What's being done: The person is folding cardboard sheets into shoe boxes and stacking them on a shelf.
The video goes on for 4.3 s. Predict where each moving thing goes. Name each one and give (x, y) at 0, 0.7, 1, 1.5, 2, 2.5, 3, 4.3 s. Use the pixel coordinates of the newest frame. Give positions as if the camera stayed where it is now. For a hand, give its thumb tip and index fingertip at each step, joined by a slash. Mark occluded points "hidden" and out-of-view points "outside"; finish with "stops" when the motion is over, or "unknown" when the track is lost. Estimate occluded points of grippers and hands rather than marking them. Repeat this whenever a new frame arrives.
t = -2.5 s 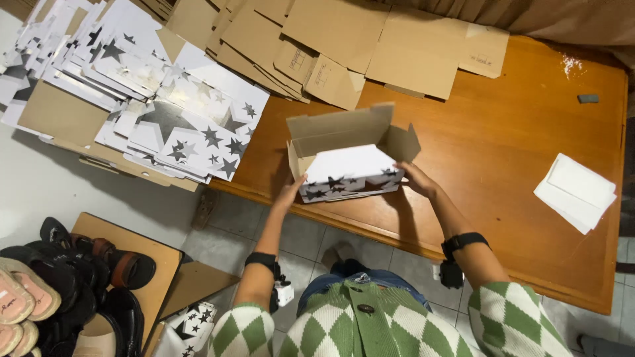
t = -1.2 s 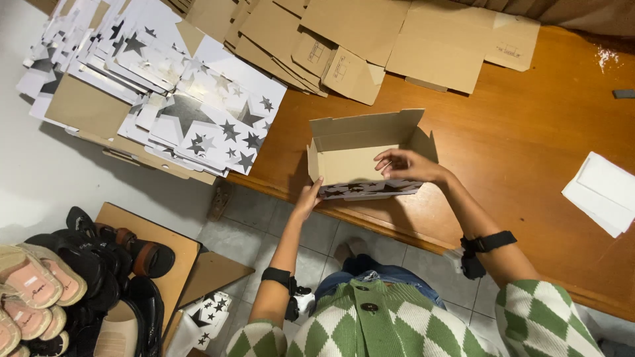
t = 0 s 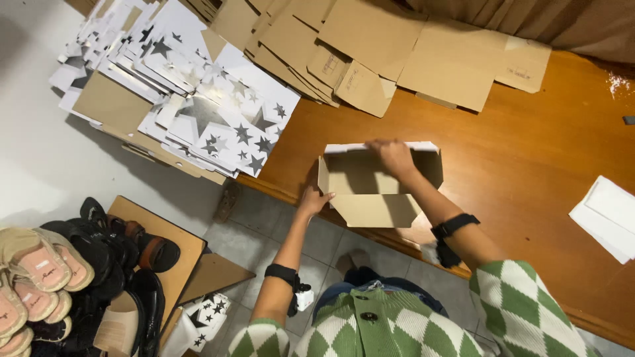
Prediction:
left hand: (334, 193)/(323, 172) (329, 185)/(330, 157) (325, 186)/(341, 162) (327, 180)/(343, 159) (343, 189)/(342, 161) (354, 185)/(346, 154) (360, 173)/(360, 148) (363, 167)/(364, 149)
right hand: (382, 150)/(368, 138) (382, 167)/(360, 154) (381, 166)/(362, 152) (384, 163)/(365, 151) (383, 164)/(367, 153) (381, 165)/(368, 154) (422, 170)/(442, 147) (406, 196)/(392, 181)

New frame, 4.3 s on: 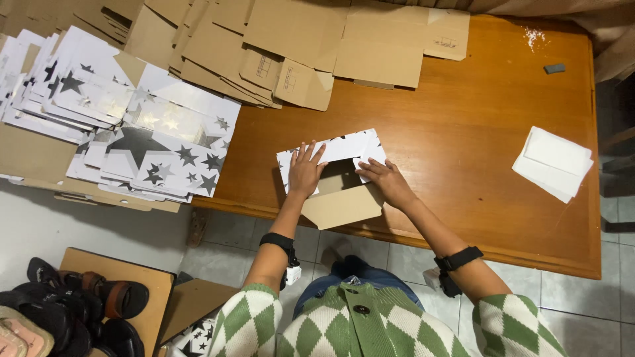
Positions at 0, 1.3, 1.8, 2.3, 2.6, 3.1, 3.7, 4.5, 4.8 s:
white star-patterned cardboard shoe box: (335, 176) (340, 164) (338, 160) (337, 161) (332, 166) (337, 170) (337, 177) stops
left hand: (327, 163)/(324, 145) (312, 186)/(309, 165) (322, 193)/(314, 168) (321, 194)/(312, 169) (313, 199)/(281, 172) (292, 188)/(276, 171) (285, 189)/(284, 176) (284, 167)/(279, 168) (296, 166)/(275, 153)
right hand: (375, 181)/(359, 170) (374, 171)/(366, 148) (363, 181)/(358, 156) (363, 182)/(357, 159) (368, 182)/(377, 146) (386, 157)/(385, 150) (394, 161)/(391, 144) (379, 156)/(390, 154) (376, 154)/(387, 136)

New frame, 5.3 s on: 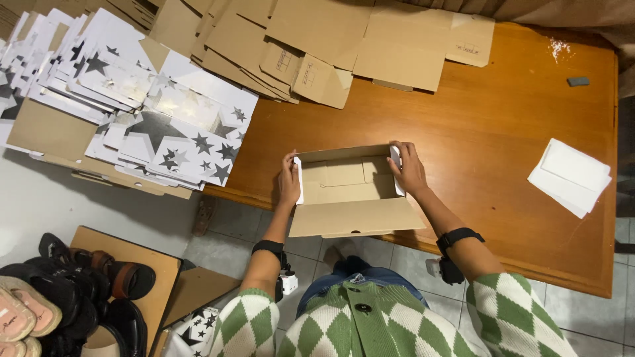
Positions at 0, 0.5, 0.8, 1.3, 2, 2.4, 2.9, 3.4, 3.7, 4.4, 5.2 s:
white star-patterned cardboard shoe box: (349, 186) (348, 186) (348, 182) (349, 174) (351, 170) (351, 172) (349, 165) (316, 160) (309, 151) (305, 150) (301, 148)
left hand: (295, 163)/(293, 152) (299, 164)/(301, 156) (286, 173)/(299, 154) (295, 207)/(302, 159) (304, 208)/(303, 162) (304, 210)/(302, 162) (300, 174)/(277, 140) (323, 163)/(298, 130) (316, 156)/(305, 120) (322, 173)/(297, 130) (320, 172)/(293, 128)
right hand: (388, 159)/(394, 139) (391, 160)/(389, 149) (404, 179)/(391, 152) (396, 186)/(398, 145) (358, 153)/(360, 140) (360, 150)/(360, 142) (364, 145)/(370, 141) (337, 165)/(345, 163) (325, 162)/(337, 160) (329, 153)/(332, 157) (327, 156)/(331, 155)

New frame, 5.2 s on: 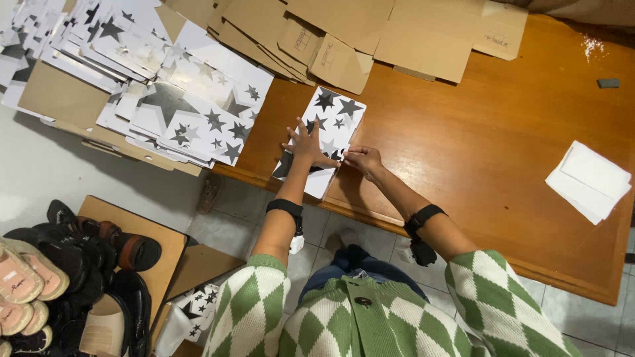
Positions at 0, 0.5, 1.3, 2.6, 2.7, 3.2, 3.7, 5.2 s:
white star-patterned cardboard shoe box: (320, 142) (318, 145) (322, 145) outside outside outside hidden hidden
left hand: (337, 168)/(316, 121) (335, 171)/(313, 123) (318, 165)/(303, 129) outside outside outside unknown
right hand: (346, 153)/(349, 152) (343, 153)/(345, 154) (346, 155)/(343, 152) outside outside outside unknown

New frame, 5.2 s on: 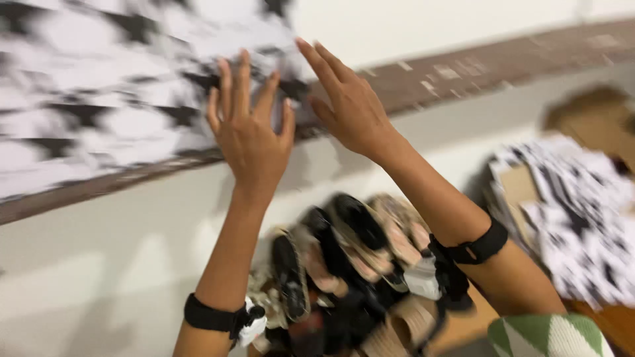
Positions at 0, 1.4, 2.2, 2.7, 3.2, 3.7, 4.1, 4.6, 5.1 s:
white star-patterned cardboard shoe box: (623, 228) (623, 228) (599, 298) (584, 285) (619, 311) outside outside outside outside
left hand: (286, 103)/(277, 75) (616, 339)/(616, 326) (607, 328)/(602, 310) (577, 292)/(544, 279) (571, 252)/(549, 238) outside outside outside outside
right hand: (317, 95)/(308, 36) outside outside outside outside outside outside outside outside

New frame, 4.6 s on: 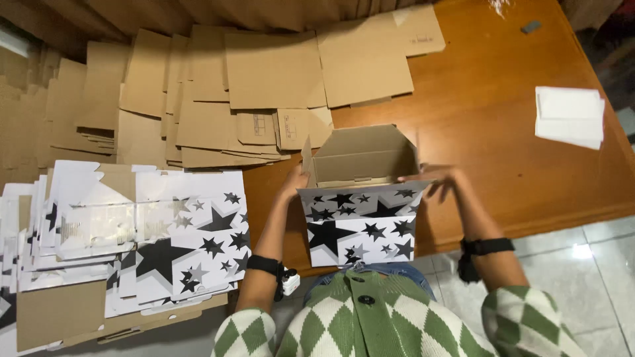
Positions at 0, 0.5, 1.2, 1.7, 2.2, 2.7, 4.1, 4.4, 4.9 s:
white star-patterned cardboard shoe box: (361, 193) (354, 185) (360, 154) (357, 171) (352, 170) (350, 163) (357, 157) stops
left hand: (308, 172)/(313, 168) (296, 172)/(307, 181) (315, 175)/(303, 163) (318, 181)/(307, 173) (290, 167)/(290, 162) (291, 167)/(293, 164) (321, 172)/(323, 156) (324, 171)/(324, 156) (326, 175)/(329, 160)
right hand: (407, 177)/(423, 176) (409, 169)/(397, 177) (409, 168)/(408, 140) (401, 177)/(404, 153) (405, 146)/(407, 130) (378, 183)/(382, 172) (376, 172)/(378, 166) stops

